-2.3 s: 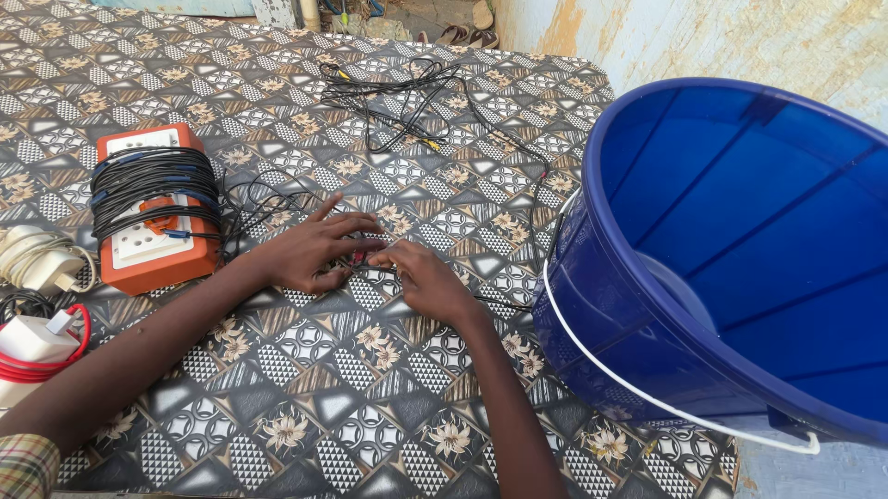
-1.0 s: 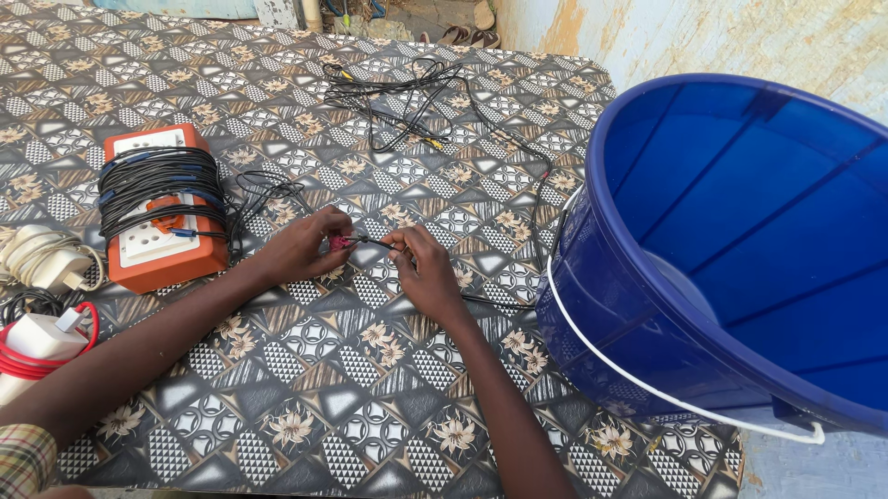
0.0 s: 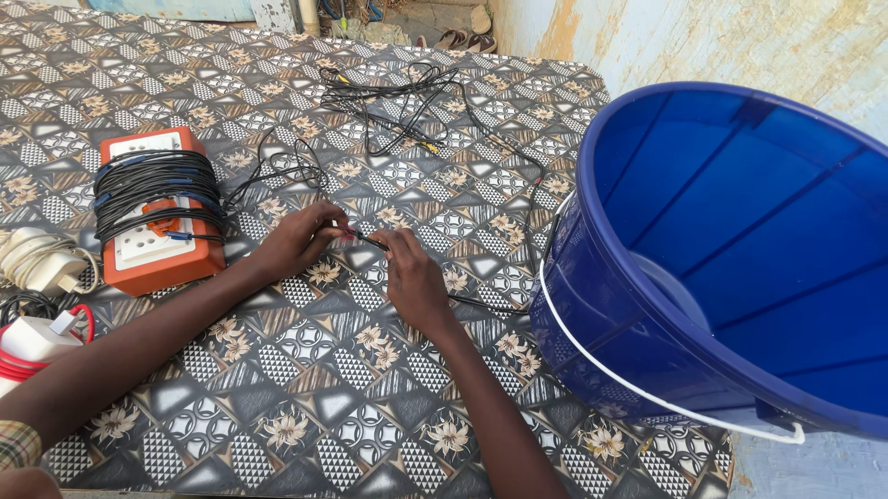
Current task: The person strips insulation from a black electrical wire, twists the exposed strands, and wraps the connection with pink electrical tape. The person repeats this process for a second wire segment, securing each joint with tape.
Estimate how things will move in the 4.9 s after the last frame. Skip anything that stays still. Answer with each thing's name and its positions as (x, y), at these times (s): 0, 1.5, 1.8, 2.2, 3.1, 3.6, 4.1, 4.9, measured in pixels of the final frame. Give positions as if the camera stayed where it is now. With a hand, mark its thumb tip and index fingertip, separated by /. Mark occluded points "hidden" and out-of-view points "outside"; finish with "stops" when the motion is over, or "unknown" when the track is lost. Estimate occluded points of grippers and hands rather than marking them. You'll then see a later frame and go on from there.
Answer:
left hand: (339, 232)/(340, 216) (357, 261)/(355, 258) (357, 263)/(355, 260) (350, 257)/(353, 256) (353, 258)/(349, 254) (358, 263)/(355, 255) (355, 262)/(351, 258) (356, 268)/(357, 265)
right hand: (391, 255)/(374, 234) (380, 263)/(386, 264) (379, 266)/(381, 264) (379, 267)/(381, 263) (380, 260)/(382, 251) (372, 264)/(374, 250) (373, 264)/(372, 252) (371, 269)/(368, 256)

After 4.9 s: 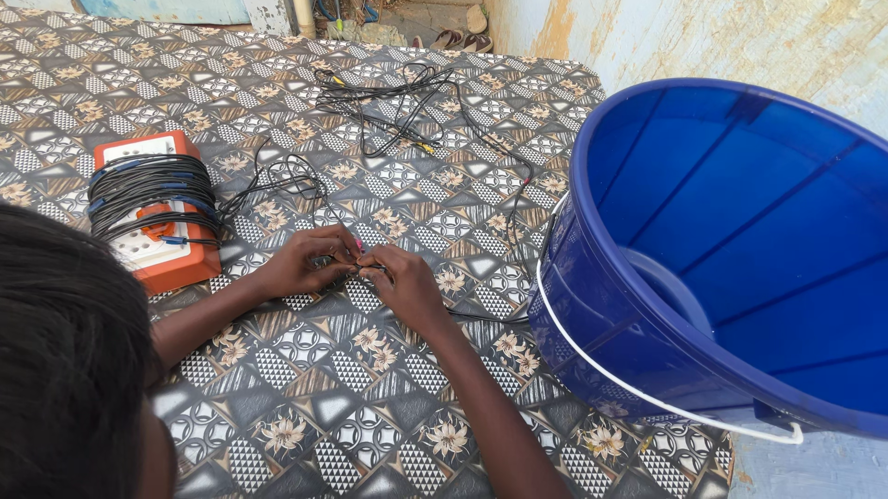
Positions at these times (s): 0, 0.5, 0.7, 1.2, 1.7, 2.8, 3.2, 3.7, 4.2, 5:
left hand: (351, 271)/(351, 268) (356, 275)/(357, 265) (357, 275)/(355, 265) (351, 264)/(357, 238) (348, 248)/(352, 237) (346, 257)/(349, 248) (349, 259)/(351, 252) stops
right hand: (365, 272)/(362, 260) (366, 272)/(368, 259) (368, 273)/(373, 252) (369, 267)/(372, 258) (384, 249)/(384, 246) (378, 257)/(379, 246) stops

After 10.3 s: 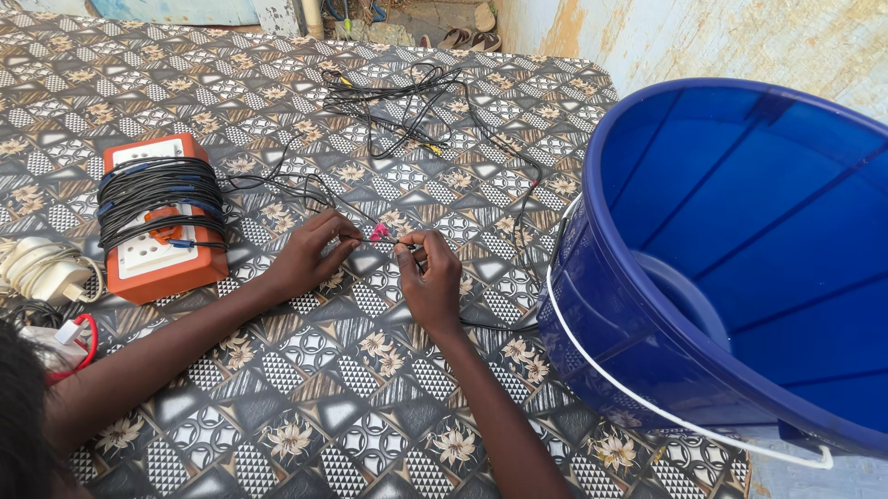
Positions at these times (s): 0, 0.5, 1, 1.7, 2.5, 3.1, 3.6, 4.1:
right hand: (398, 248)/(404, 243) (397, 250)/(401, 244) (394, 253)/(401, 249) (391, 256)/(398, 253) (388, 258)/(396, 255) stops

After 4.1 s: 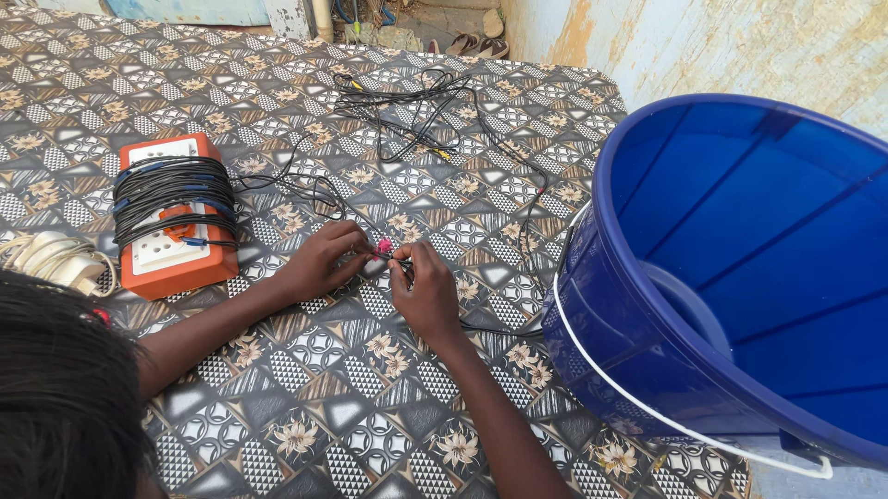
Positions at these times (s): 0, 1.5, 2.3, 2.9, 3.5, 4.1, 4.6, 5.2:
left hand: (364, 262)/(368, 252) (365, 267)/(367, 257) (367, 268)/(367, 258) (369, 269)/(372, 257) (364, 250)/(366, 237) (365, 243)/(363, 234) (361, 245)/(365, 236) (363, 252)/(368, 241)

